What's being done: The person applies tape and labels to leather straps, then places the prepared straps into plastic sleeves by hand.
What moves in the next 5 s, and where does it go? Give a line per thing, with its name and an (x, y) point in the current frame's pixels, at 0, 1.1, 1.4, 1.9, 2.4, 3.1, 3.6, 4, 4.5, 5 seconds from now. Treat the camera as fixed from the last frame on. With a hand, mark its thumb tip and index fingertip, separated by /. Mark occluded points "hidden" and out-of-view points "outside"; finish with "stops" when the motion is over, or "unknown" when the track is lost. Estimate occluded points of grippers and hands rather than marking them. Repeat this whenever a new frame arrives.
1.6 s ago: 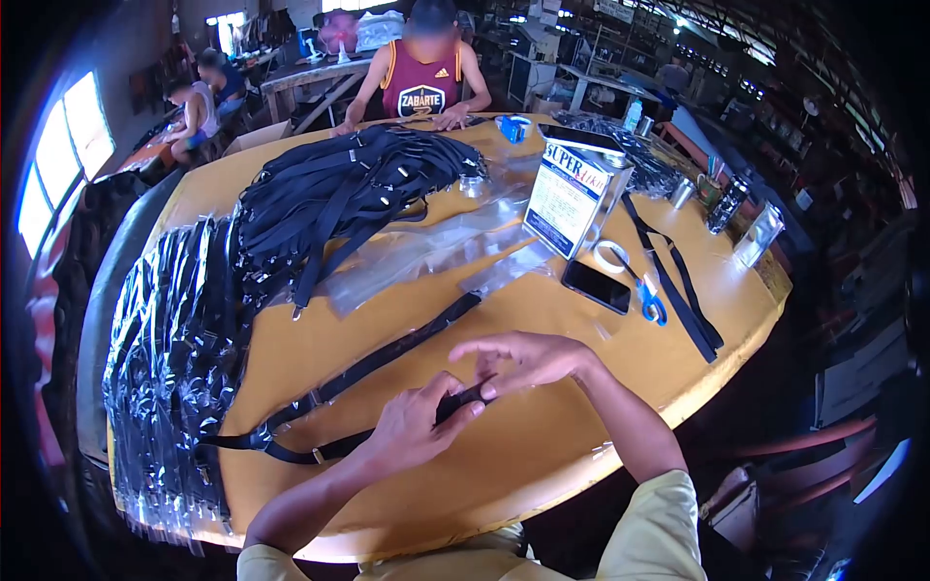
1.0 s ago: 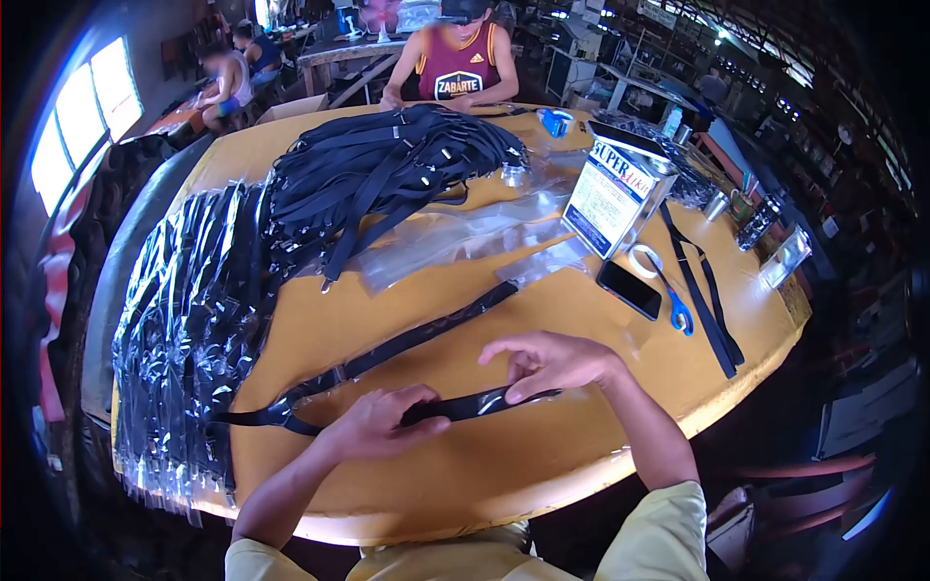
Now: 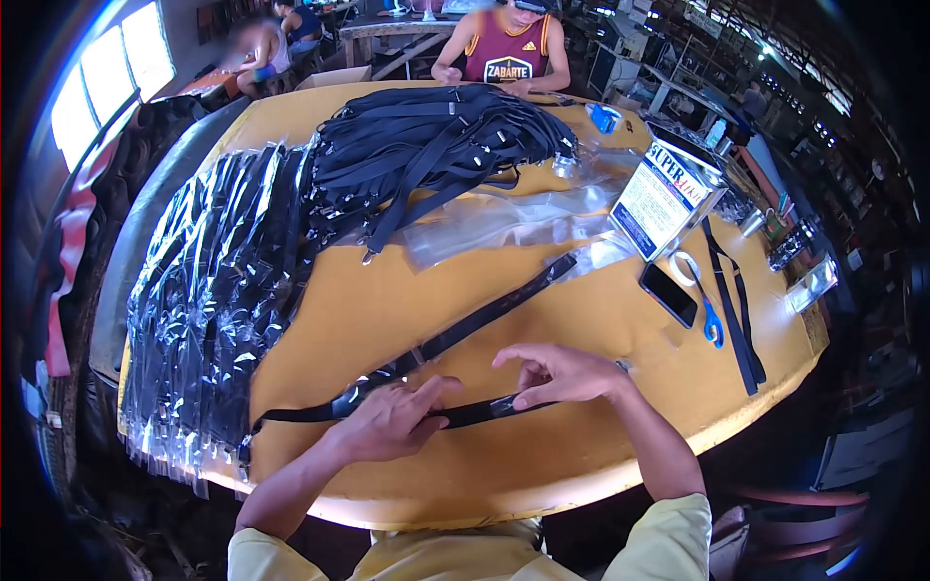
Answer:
black Y-shaped suspender strap: (343, 405) (388, 402) (390, 400) (411, 381) (416, 368) (408, 370) (411, 369) (415, 373) (410, 374) (404, 382)
clear plastic sleeve: (520, 402) (558, 381) (542, 383) (546, 373) (543, 359) (523, 362) (530, 362) (535, 365) (525, 368) (518, 376)
clear plastic sleeve: (468, 325) (468, 325) (468, 325) (486, 294) (467, 289) (449, 290) (453, 289) (454, 291) (452, 291) (445, 295)
left hand: (444, 421)/(454, 391) (373, 418)/(370, 368) (382, 423)/(374, 389) (400, 401)/(393, 368) (396, 370)/(397, 367) (388, 363)/(391, 368) (390, 364)/(394, 370) (393, 368)/(396, 372) (392, 370)/(392, 371) (393, 381)/(388, 383)
right hand: (515, 406)/(495, 366) (471, 417)/(454, 365) (448, 419)/(436, 373) (437, 389)/(436, 347) (441, 382)/(436, 334) (429, 384)/(425, 332) (428, 385)/(429, 332) (432, 398)/(426, 345) (422, 396)/(416, 342) (412, 383)/(401, 360)

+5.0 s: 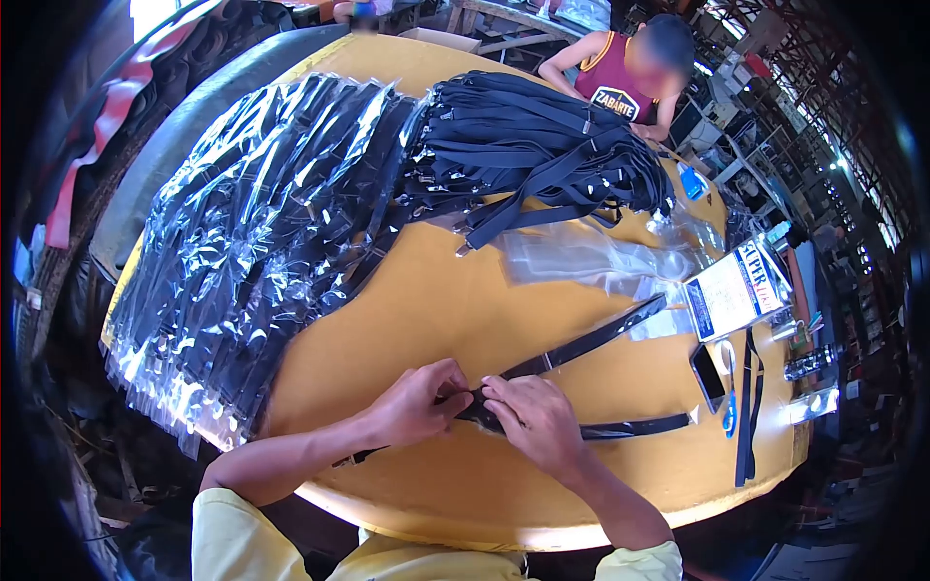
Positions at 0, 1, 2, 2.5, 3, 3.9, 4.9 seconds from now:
black Y-shaped suspender strap: (481, 404) (472, 402) (458, 402) stops
left hand: (468, 399)/(459, 397) (455, 461)/(466, 420) (455, 460)/(463, 415) (457, 461)/(456, 412) (454, 460)/(458, 414) (461, 410)/(466, 400) (452, 413)/(464, 399)
right hand: (490, 407)/(487, 381) (491, 404)/(482, 371) (477, 410)/(455, 373) (472, 410)/(460, 362) (480, 408)/(454, 369) (477, 409)/(471, 377) (476, 409)/(461, 372)

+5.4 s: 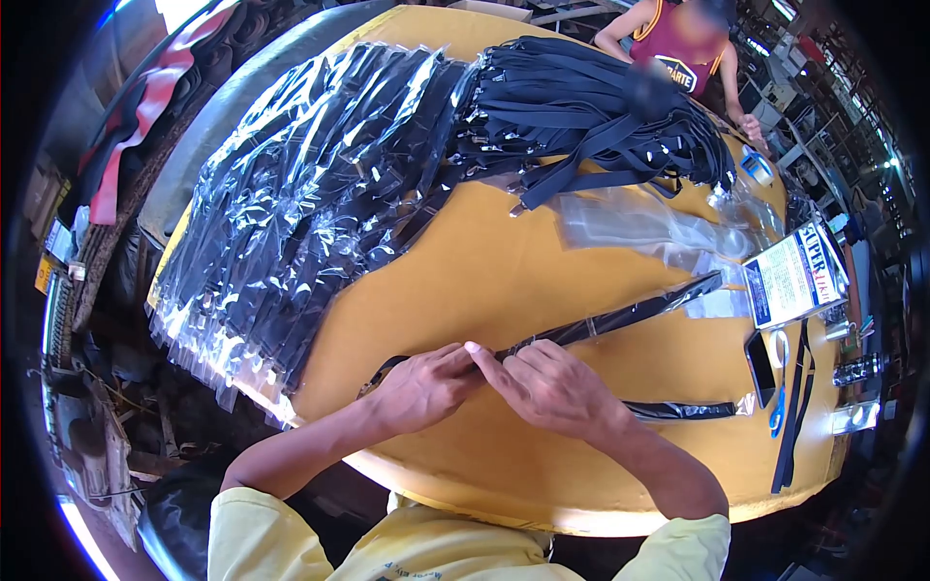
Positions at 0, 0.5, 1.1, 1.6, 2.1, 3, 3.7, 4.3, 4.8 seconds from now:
black Y-shaped suspender strap: (497, 362) (499, 365) (510, 363) (527, 355) (499, 356) (501, 360) (497, 361) (516, 371) (493, 361)
clear plastic sleeve: (639, 411) (635, 411) (636, 410) (638, 409) (634, 406) (634, 406) (634, 406) (705, 414) (618, 409)
clear plastic sleeve: (616, 318) (617, 320) (618, 318) (617, 311) (623, 306) (623, 306) (623, 306) (635, 312) (635, 312)
left hand: (466, 388)/(489, 376) (467, 393)/(495, 371) (462, 398)/(505, 374) (465, 393)/(499, 373) (455, 385)/(490, 365) (462, 380)/(496, 367) (460, 382)/(496, 368) (475, 399)/(502, 378) (480, 400)/(499, 377)
right hand: (512, 381)/(474, 342) (529, 391)/(505, 333) (540, 404)/(531, 328) (547, 405)/(535, 353) (693, 516)/(719, 485) (688, 524)/(689, 528) (676, 524)/(695, 534) (550, 385)/(535, 347) (520, 368)/(493, 333)

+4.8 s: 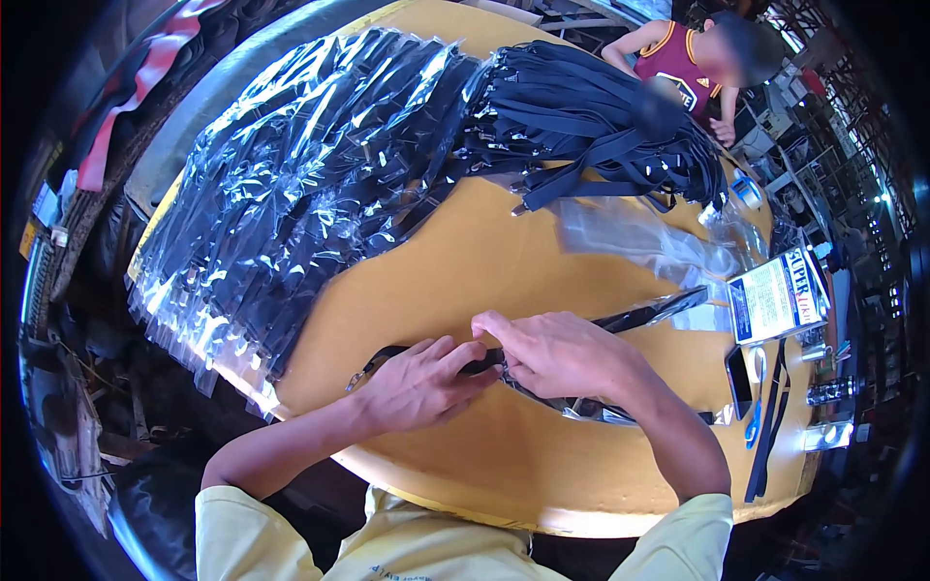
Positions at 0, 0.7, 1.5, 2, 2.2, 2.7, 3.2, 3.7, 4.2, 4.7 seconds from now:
black Y-shaped suspender strap: (491, 357) (493, 360) (493, 359) (494, 357) (495, 357) (498, 358) (501, 365) (510, 361) (513, 365) (542, 342)
clear plastic sleeve: (604, 413) (597, 413) (588, 416) (590, 412) (590, 411) (596, 406) (601, 409) (610, 415) (662, 421) (679, 403)
clear plastic sleeve: (625, 320) (618, 322) (611, 321) (611, 319) (611, 320) (635, 312) (644, 318) (664, 333) (664, 333) (694, 334)
left hand: (475, 397)/(495, 374) (467, 395)/(498, 373) (471, 397)/(495, 373) (471, 396)/(495, 373) (471, 396)/(494, 371) (464, 397)/(492, 375) (462, 404)/(507, 384) (464, 400)/(512, 375) (488, 388)/(522, 344) (501, 357)/(509, 338)
right hand: (518, 366)/(493, 330) (512, 367)/(486, 329) (515, 369)/(490, 323) (508, 367)/(485, 313) (509, 364)/(484, 310) (514, 361)/(485, 277) (515, 369)/(487, 283) (527, 322)/(515, 280) (551, 428)/(571, 342) (612, 381)/(609, 322)

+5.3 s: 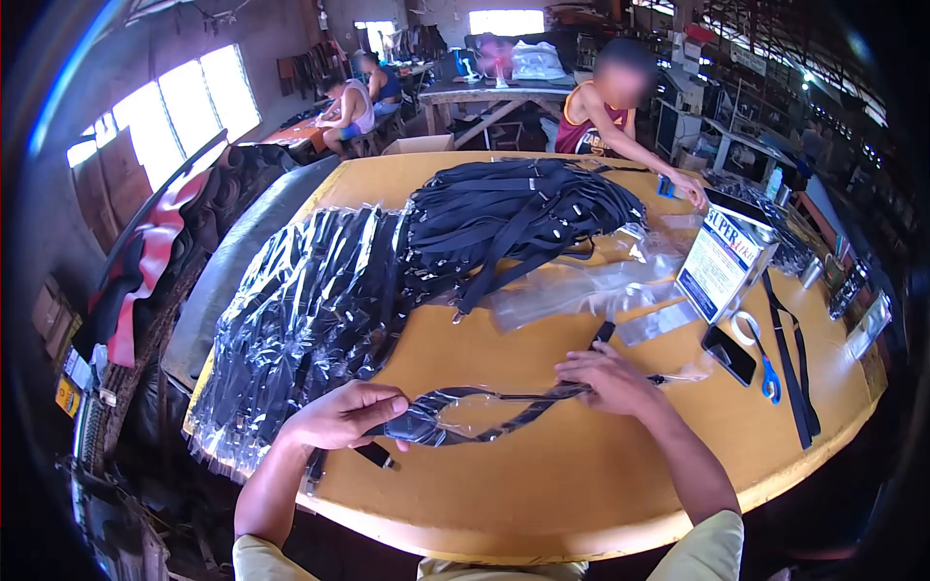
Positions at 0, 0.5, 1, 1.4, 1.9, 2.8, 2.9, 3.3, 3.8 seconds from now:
black Y-shaped suspender strap: (418, 421) (438, 422) (461, 436) (442, 424) (436, 418) (443, 425) (443, 425) (444, 426) (466, 435)
clear plastic sleeve: (530, 413) (569, 403) (583, 419) (580, 433) (589, 424) (590, 440) (589, 440) (598, 435) (595, 445)
clear plastic sleeve: (516, 395) (555, 373) (570, 391) (569, 376) (560, 372) (560, 372) (560, 372) (560, 372) (566, 377)
left hand: (405, 401)/(416, 421) (432, 407)/(424, 425) (451, 433)/(433, 432) (430, 422)/(407, 418) (424, 414)/(400, 412) (432, 423)/(408, 422) (431, 422)/(408, 422) (430, 421)/(409, 421) (449, 431)/(431, 430)
right hand: (582, 391)/(563, 378) (657, 368)/(660, 355) (670, 377)/(660, 369) (682, 345)/(678, 322) (704, 408)/(696, 395) (719, 429)/(719, 412) (720, 422)/(719, 409) (748, 402)/(741, 387) (743, 397)/(736, 367)

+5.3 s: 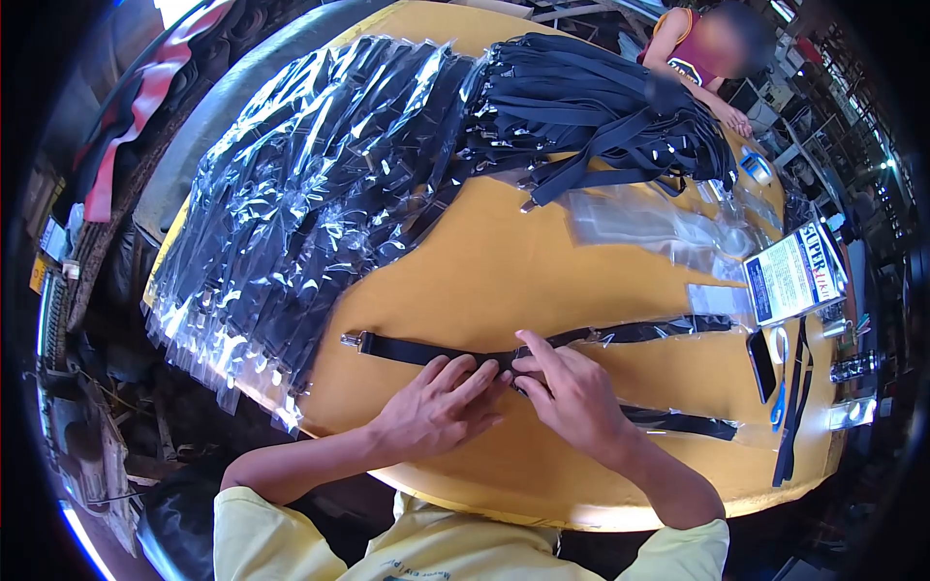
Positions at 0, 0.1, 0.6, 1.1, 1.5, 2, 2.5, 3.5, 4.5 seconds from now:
clear plastic sleeve: (639, 418) (641, 418) (641, 417) (631, 416) (638, 418) (663, 421) (672, 420) (675, 421) (689, 421)
left hand: (495, 420)/(507, 379) (495, 418)/(507, 377) (494, 421)/(510, 383) (495, 420)/(508, 382) (497, 419)/(506, 377) (497, 420)/(503, 374) (493, 418)/(510, 377) (493, 419)/(507, 377) (481, 418)/(493, 405)
right hand: (524, 379)/(524, 331) (523, 377)/(522, 330) (523, 369)/(515, 337) (517, 380)/(506, 339) (527, 377)/(520, 336) (527, 366)/(518, 342) (521, 359)/(520, 347) (524, 370)/(511, 344) (512, 394)/(495, 373)

